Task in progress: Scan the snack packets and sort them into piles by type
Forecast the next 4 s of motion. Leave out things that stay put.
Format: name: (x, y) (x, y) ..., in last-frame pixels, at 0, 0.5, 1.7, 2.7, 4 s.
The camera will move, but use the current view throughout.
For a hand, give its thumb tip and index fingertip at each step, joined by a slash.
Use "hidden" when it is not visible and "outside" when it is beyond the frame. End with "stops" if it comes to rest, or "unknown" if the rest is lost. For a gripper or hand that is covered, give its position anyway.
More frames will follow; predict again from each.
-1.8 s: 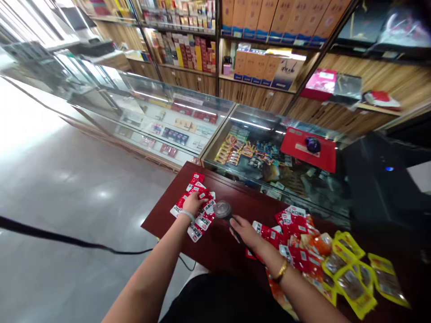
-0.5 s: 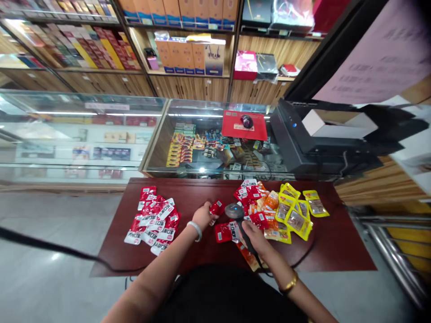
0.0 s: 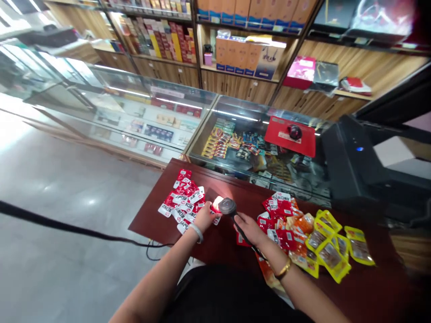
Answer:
handheld barcode scanner: (229, 210) (204, 211) (278, 233) (215, 223) (293, 233)
red and white snack packet: (216, 207) (187, 201) hidden hidden hidden
red and white snack packet: (241, 238) hidden (239, 228) (205, 204) hidden
left hand: (219, 215)/(213, 208) (191, 207)/(183, 205) (241, 228)/(240, 225) (201, 206)/(199, 211) (267, 233)/(264, 226)
right hand: (235, 216)/(232, 220) (210, 216)/(208, 218) (286, 243)/(280, 251) (221, 228)/(221, 232) (301, 243)/(294, 253)

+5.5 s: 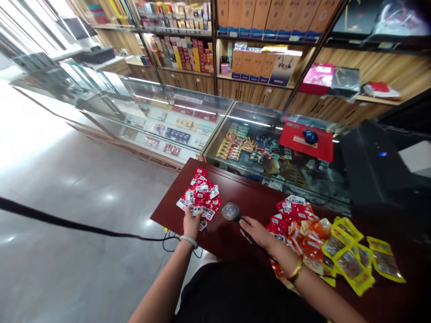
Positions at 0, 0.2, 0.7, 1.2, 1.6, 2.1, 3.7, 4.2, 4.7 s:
handheld barcode scanner: (234, 214) (233, 215) (269, 224) (287, 230) (301, 234) (252, 211) (286, 225) (252, 224) (227, 217)
red and white snack packet: (198, 214) (197, 199) hidden hidden hidden hidden hidden hidden hidden
red and white snack packet: hidden hidden hidden (281, 223) (267, 210) (235, 212) hidden hidden hidden
red and white snack packet: hidden hidden hidden hidden (254, 236) (254, 236) (262, 239) (231, 204) (206, 199)
left hand: (201, 210)/(194, 208) (200, 203)/(192, 202) (247, 222)/(245, 215) (283, 231)/(273, 216) (266, 217)/(261, 210) (237, 216)/(232, 211) (263, 233)/(268, 228) (230, 202)/(229, 204) (203, 199)/(203, 200)
right hand: (240, 220)/(237, 225) (241, 221)/(238, 225) (278, 233)/(273, 241) unknown

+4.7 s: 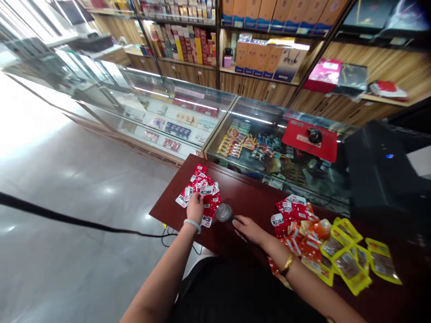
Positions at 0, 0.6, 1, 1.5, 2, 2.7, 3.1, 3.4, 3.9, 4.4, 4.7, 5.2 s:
handheld barcode scanner: (227, 215) (243, 213) (289, 227) (324, 235) (320, 229) (258, 215) (241, 216) (256, 219) (303, 232) (298, 230) (289, 226) (257, 216)
red and white snack packet: hidden (218, 201) (232, 207) (232, 207) (232, 207) (232, 207) (232, 207) (232, 207) (232, 207) (232, 207) hidden hidden
red and white snack packet: hidden hidden hidden hidden (281, 201) (240, 194) (214, 191) (229, 192) stops
red and white snack packet: hidden hidden hidden hidden hidden (274, 220) (274, 220) (274, 220) (280, 223) (268, 212) (260, 214) (240, 210)
red and white snack packet: hidden hidden hidden hidden hidden (278, 213) (278, 213) (278, 213) (278, 213) (271, 206) (264, 206) (264, 206)
left hand: (203, 196)/(202, 197) (216, 195)/(211, 188) (272, 211)/(273, 207) (309, 208)/(294, 195) (285, 207)/(281, 195) (238, 195)/(237, 195) (211, 192)/(206, 186) (232, 199)/(231, 190) (272, 217)/(268, 207) (261, 203)/(261, 206) (254, 207)/(254, 206) (231, 206)/(232, 207)
right hand: (233, 221)/(232, 225) (249, 222)/(244, 225) (297, 237)/(289, 243) (335, 245)/(322, 251) (328, 239)/(318, 248) (265, 221)/(260, 227) (246, 222)/(241, 226) (263, 228)/(256, 230) (310, 240)/(303, 249) (306, 238)/(299, 246) (296, 235)/(291, 244) (265, 223)/(258, 226)

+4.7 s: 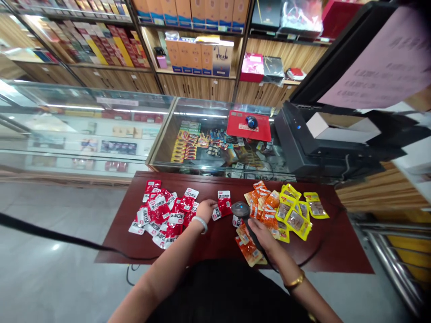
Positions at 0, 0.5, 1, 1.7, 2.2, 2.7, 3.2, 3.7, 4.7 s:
handheld barcode scanner: (242, 214) (213, 216) (203, 215) (209, 216) (237, 213) (235, 216) (214, 219) (226, 214) (252, 212)
red and white snack packet: (189, 199) (189, 199) (189, 199) (183, 193) (186, 190) stops
red and white snack packet: (219, 212) (197, 217) (153, 210) hidden hidden hidden hidden hidden hidden
red and white snack packet: (224, 200) (224, 200) (224, 200) (224, 200) (226, 198) (213, 203) (172, 199) (171, 198) hidden
red and white snack packet: (238, 221) (238, 221) (238, 221) (238, 221) (238, 221) (238, 221) (238, 221) (238, 221) (225, 205)
left hand: (216, 206)/(217, 204) (193, 214)/(195, 215) (166, 214)/(168, 213) (192, 213)/(192, 201) (225, 203)/(223, 189) (209, 201)/(205, 196) (178, 204)/(171, 200) (171, 202)/(161, 193) (224, 211)/(218, 206)
right hand: (248, 219)/(248, 228) (219, 220)/(218, 225) (209, 219)/(208, 221) (213, 222)/(211, 224) (242, 219)/(238, 224) (241, 222)/(239, 228) (220, 225)/(218, 225) (232, 221)/(230, 224) (258, 219)/(256, 227)

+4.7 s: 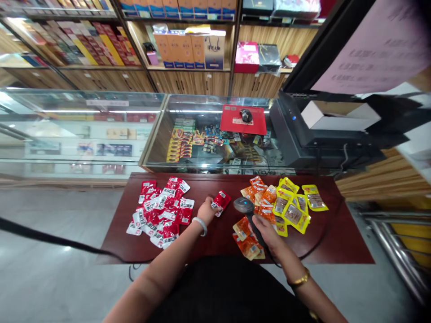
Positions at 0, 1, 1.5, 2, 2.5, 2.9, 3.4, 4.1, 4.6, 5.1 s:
handheld barcode scanner: (246, 209) (215, 208) (263, 208) (263, 213) (224, 217) (216, 207) (241, 206) (243, 212) (219, 209) (225, 212)
red and white snack packet: (220, 203) (167, 206) hidden hidden hidden hidden hidden hidden hidden hidden
orange snack packet: hidden hidden (245, 224) (239, 215) (209, 201) (198, 189) stops
orange snack packet: hidden hidden hidden hidden hidden (243, 242) (243, 242) (228, 212) (205, 210) (192, 198)
left hand: (220, 209)/(213, 204) (170, 213)/(159, 206) (244, 230)/(241, 218) (235, 218)/(233, 215) (205, 205)/(203, 206) (194, 193)/(192, 193) (198, 192)/(195, 187) (222, 215)/(221, 214) (204, 214)/(202, 216) (194, 202)/(194, 202)
right hand: (252, 216)/(251, 224) (222, 214)/(221, 215) (270, 215)/(268, 225) (269, 221)/(267, 230) (230, 222)/(227, 224) (222, 211)/(220, 214) (247, 213)/(247, 220) (249, 219)/(248, 226) (225, 215)/(223, 218) (232, 218)/(229, 222)

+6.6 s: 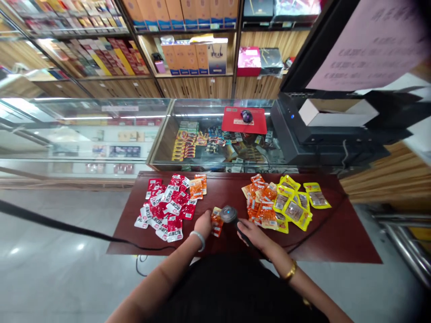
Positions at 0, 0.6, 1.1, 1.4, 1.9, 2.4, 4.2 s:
handheld barcode scanner: (230, 217) (215, 217) (235, 212) (253, 210) (261, 212) (246, 208) (281, 219)
orange snack packet: (217, 222) (202, 209) (197, 190) (195, 196) stops
orange snack packet: hidden hidden hidden hidden (254, 202) (230, 198) (212, 215)
left hand: (216, 223)/(213, 218) (199, 211)/(198, 210) (205, 196)/(202, 190) (242, 205)/(244, 200) (250, 201)/(248, 200) (221, 198)/(216, 203) unknown
right hand: (237, 222)/(236, 227) (221, 222)/(219, 224) (241, 218)/(238, 222) (260, 217)/(256, 223) (268, 218)/(263, 223) (252, 213)/(250, 220) (290, 227)/(284, 233)

